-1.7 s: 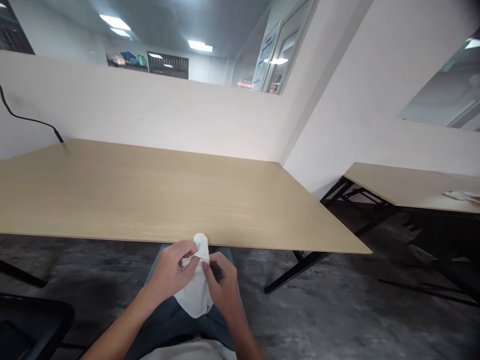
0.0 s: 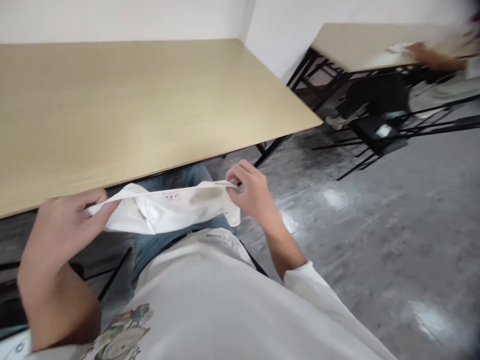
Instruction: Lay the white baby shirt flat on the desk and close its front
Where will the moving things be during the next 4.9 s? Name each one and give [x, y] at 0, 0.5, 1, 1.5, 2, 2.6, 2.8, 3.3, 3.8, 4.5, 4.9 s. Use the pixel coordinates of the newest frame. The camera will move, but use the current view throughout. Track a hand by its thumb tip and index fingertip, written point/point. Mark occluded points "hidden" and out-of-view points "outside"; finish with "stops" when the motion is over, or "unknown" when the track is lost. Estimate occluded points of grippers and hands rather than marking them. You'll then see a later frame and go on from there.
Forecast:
white patterned baby shirt: [171, 210] [162, 207] [150, 187] [137, 214] [150, 190] [159, 130] [156, 122] [151, 115] [148, 106] [161, 102] [159, 107]
left hand: [116, 199]/[93, 216] [75, 215]/[52, 235] [22, 183]/[45, 197] outside/[7, 214] unknown
right hand: [235, 184]/[228, 182] [241, 170]/[237, 169] [238, 151]/[232, 155] [232, 184]/[221, 182] [249, 114]/[243, 136] [200, 82]/[202, 95] [197, 76]/[199, 89] [192, 81]/[202, 90] [195, 68]/[204, 83] [186, 42]/[189, 62] [182, 68]/[192, 85]

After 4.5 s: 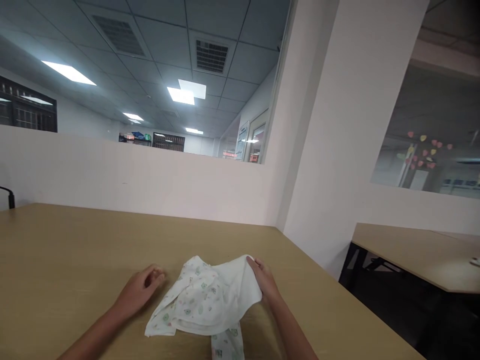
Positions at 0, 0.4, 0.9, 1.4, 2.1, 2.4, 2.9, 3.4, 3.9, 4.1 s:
white patterned baby shirt: [207, 298] [203, 303] [205, 306] [192, 316] [196, 315] [198, 307] [201, 306] stops
left hand: [166, 271]/[164, 275] [170, 302]/[166, 298] [144, 286]/[151, 287] [136, 290]/[141, 275] [150, 283]/[150, 281] [150, 286]/[151, 273] [152, 286]/[153, 273] [157, 290]/[160, 278] [161, 295]/[161, 278] [161, 295]/[160, 278]
right hand: [244, 256]/[242, 264] [238, 279]/[244, 291] [248, 288]/[248, 289] [253, 300]/[252, 298] [252, 286]/[252, 281] [246, 289]/[250, 277] [248, 288]/[251, 276] [247, 283]/[248, 273] stops

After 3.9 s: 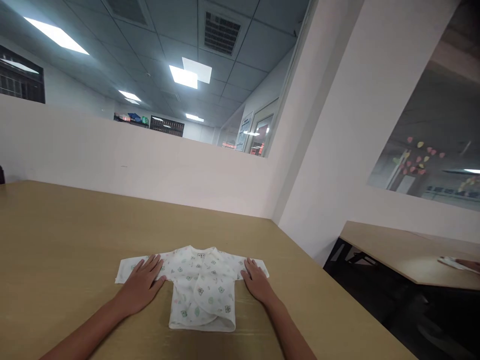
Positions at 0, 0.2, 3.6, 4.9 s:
white patterned baby shirt: [203, 286] [202, 288] [202, 283] [192, 283]
left hand: [164, 277]/[163, 261] [163, 278]/[161, 262] [191, 321]/[197, 303] [157, 266]/[155, 254]
right hand: [243, 271]/[244, 261] [243, 272]/[244, 262] [239, 271]/[239, 260] [201, 290]/[202, 297]

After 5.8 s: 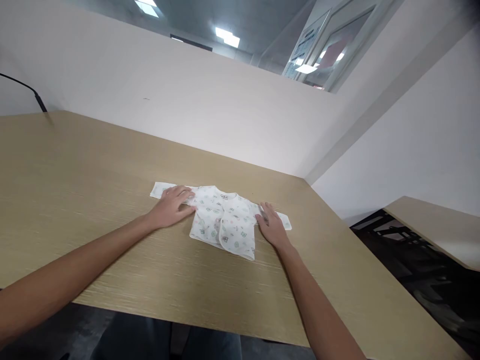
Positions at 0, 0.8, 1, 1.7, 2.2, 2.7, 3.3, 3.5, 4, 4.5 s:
left hand: [197, 207]/[196, 197] [198, 232]/[194, 237] [190, 207]/[194, 201] [182, 201]/[185, 192] [187, 197]/[187, 188] [211, 234]/[207, 211] [177, 194]/[175, 185] [189, 202]/[188, 201] [195, 212]/[180, 220] [194, 219]/[175, 222]
right hand: [258, 214]/[260, 204] [239, 219]/[237, 209] [239, 218]/[237, 209] [229, 252]/[236, 251] [234, 221]/[229, 214] [221, 225]/[223, 209] [263, 214]/[265, 207] [253, 212]/[249, 213] [240, 217]/[246, 237] [239, 221]/[243, 236]

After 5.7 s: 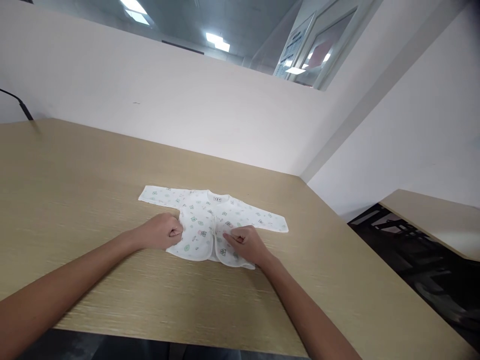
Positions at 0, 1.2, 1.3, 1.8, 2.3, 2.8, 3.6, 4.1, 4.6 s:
left hand: [173, 235]/[167, 231] [173, 234]/[168, 232] [174, 234]/[168, 232] [175, 235]/[168, 231] [174, 234]/[168, 231] [174, 235]/[168, 231] [187, 238]/[169, 237] stops

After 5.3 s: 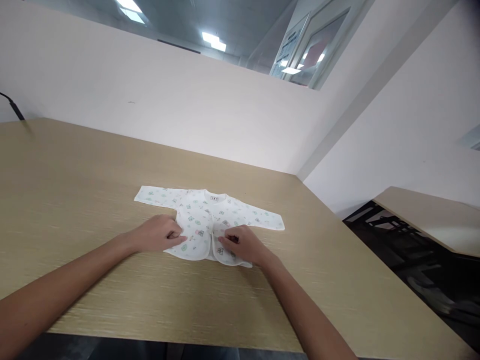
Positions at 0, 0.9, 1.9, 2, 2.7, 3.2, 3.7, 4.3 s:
white patterned baby shirt: [211, 227] [211, 235] [211, 232] [211, 234] [211, 244] stops
left hand: [184, 237]/[165, 237] [185, 223]/[175, 229] [198, 227]/[199, 205] [200, 242]/[202, 215] [208, 217]/[209, 218] stops
right hand: [222, 238]/[238, 244] [231, 227]/[227, 221] [225, 223]/[225, 207] [219, 232]/[219, 213] [218, 217]/[214, 218] [217, 215]/[213, 213] [217, 219]/[215, 220] [217, 218]/[215, 218]

